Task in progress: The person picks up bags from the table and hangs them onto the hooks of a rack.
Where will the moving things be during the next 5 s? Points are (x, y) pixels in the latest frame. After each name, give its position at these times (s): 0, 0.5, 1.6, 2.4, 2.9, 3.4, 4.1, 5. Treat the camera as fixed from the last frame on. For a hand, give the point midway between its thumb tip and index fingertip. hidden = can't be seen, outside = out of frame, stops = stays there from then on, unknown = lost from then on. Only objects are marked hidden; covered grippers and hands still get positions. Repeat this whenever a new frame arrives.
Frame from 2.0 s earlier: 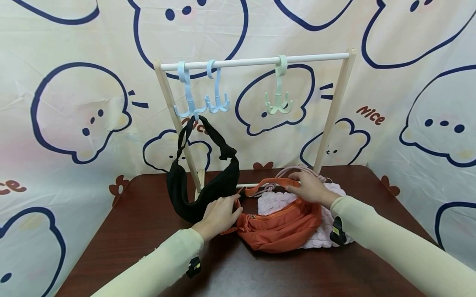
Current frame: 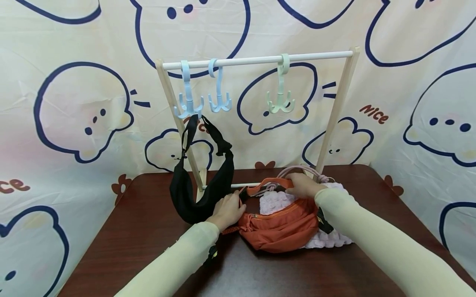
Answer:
right hand: (280, 186) (281, 185) (288, 187) (289, 184) (288, 185) (291, 185) (294, 187) (297, 188)

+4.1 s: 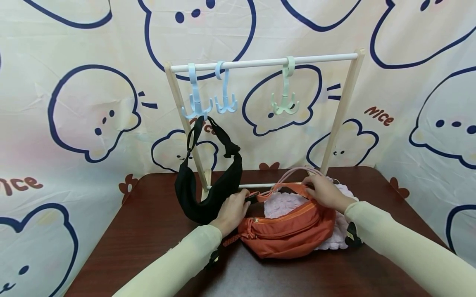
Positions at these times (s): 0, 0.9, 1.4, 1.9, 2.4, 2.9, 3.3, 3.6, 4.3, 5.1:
orange waist bag: (289, 231) (290, 234) (291, 236) (293, 238) (294, 239) (295, 241) (295, 241) (296, 241) (296, 240) (294, 236)
left hand: (246, 199) (248, 200) (249, 199) (250, 198) (251, 198) (251, 196) (252, 195) (252, 193) (252, 189) (252, 184)
right hand: (298, 188) (301, 189) (305, 189) (308, 191) (310, 190) (312, 189) (313, 188) (314, 186) (315, 183) (314, 178)

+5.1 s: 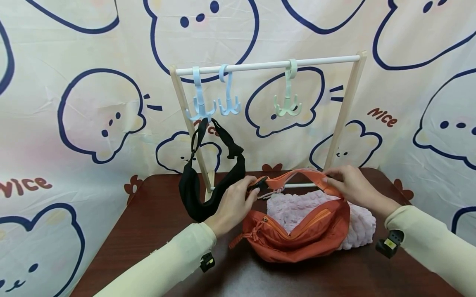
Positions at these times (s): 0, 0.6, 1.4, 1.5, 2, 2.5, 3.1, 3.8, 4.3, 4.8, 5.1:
orange waist bag: (297, 237) (295, 233) (292, 229) (291, 228) (290, 225) (287, 221) (284, 218) (281, 215) (278, 213) (274, 211) (272, 210)
left hand: (255, 185) (254, 182) (251, 177) (251, 176) (251, 172) (249, 169) (246, 167) (243, 164) (241, 162) (239, 160) (238, 159)
right hand: (317, 180) (316, 177) (314, 173) (313, 171) (313, 170) (312, 167) (310, 164) (308, 160) (305, 158) (301, 156) (299, 155)

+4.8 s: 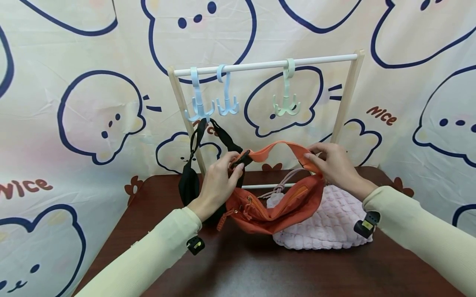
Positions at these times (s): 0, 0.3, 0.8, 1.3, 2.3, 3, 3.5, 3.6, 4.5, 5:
orange waist bag: (274, 210) (272, 210) (269, 208) (265, 206) (260, 203) (257, 199) (255, 196) (254, 195) (248, 192) (243, 188)
left hand: (238, 160) (236, 159) (233, 157) (230, 154) (223, 149) (222, 143) (221, 139) (221, 138) (216, 131) (211, 126)
right hand: (300, 155) (298, 154) (294, 152) (291, 149) (284, 145) (281, 136) (277, 133) (277, 133) (268, 128) (264, 125)

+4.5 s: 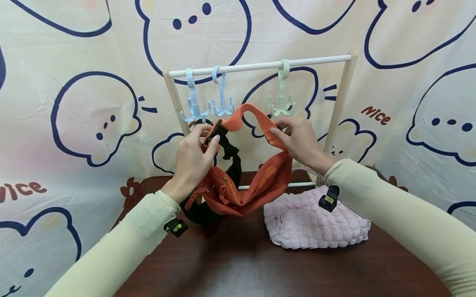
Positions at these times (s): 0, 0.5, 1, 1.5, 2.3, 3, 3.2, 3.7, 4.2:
orange waist bag: (244, 192) (239, 188) (234, 187) (233, 186) (233, 186) (234, 188) (234, 189) stops
left hand: (212, 132) (207, 127) (202, 121) (201, 122) (202, 123) (205, 127) (205, 129) (207, 132) (210, 136)
right hand: (264, 129) (260, 125) (254, 122) (252, 121) (251, 121) (250, 126) (250, 127) (249, 130) (249, 131)

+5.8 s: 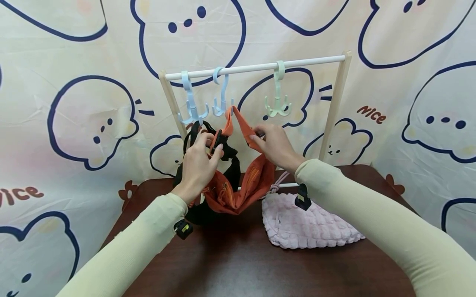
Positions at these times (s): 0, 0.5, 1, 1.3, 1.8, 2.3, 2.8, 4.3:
orange waist bag: (237, 191) (239, 189) (241, 187) (242, 186) (243, 184) (244, 183) (243, 182) (240, 171)
right hand: (244, 135) (244, 137) (244, 136) (245, 137) (247, 135) (248, 134) (247, 134) (255, 139)

